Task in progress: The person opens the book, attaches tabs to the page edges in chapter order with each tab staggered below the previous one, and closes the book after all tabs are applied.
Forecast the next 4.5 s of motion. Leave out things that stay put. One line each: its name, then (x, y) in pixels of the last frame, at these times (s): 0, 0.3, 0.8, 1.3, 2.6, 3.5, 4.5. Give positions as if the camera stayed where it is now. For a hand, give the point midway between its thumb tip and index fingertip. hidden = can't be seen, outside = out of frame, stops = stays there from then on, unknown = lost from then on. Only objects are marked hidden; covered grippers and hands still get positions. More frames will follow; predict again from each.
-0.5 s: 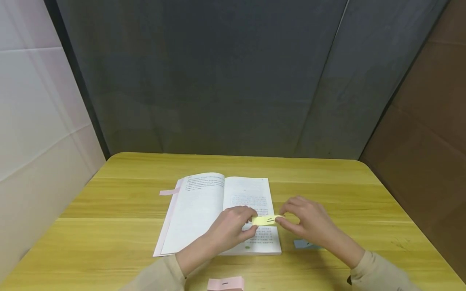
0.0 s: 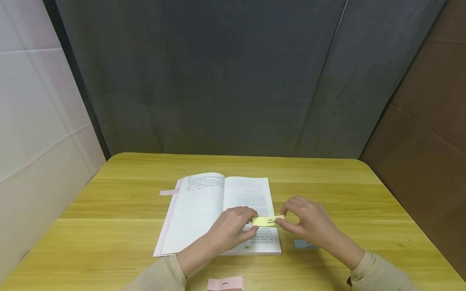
yellow sticky tab pad: (267, 221) (267, 222) (267, 223) (267, 225) (278, 246) (282, 280) (282, 280)
single yellow sticky tab: hidden (267, 220) (266, 220) (265, 223) (278, 206) (280, 201) (280, 197)
left hand: (247, 222) (247, 222) (248, 224) (247, 224) (253, 245) (258, 274) (249, 209)
right hand: (269, 218) (269, 216) (267, 214) (264, 219) (278, 207) (280, 200) (278, 193)

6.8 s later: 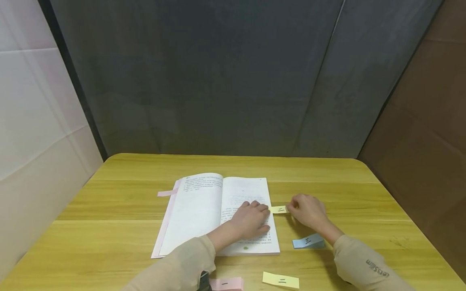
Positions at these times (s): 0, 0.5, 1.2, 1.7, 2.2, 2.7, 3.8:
single yellow sticky tab: (278, 209) (278, 209) (277, 209) (278, 208) (278, 208) (278, 208) (243, 189)
left hand: (258, 218) (259, 217) (256, 220) (237, 232) (225, 245) (222, 244) (216, 229)
right hand: (280, 208) (279, 207) (278, 202) (279, 202) (264, 225) (260, 246) (262, 248)

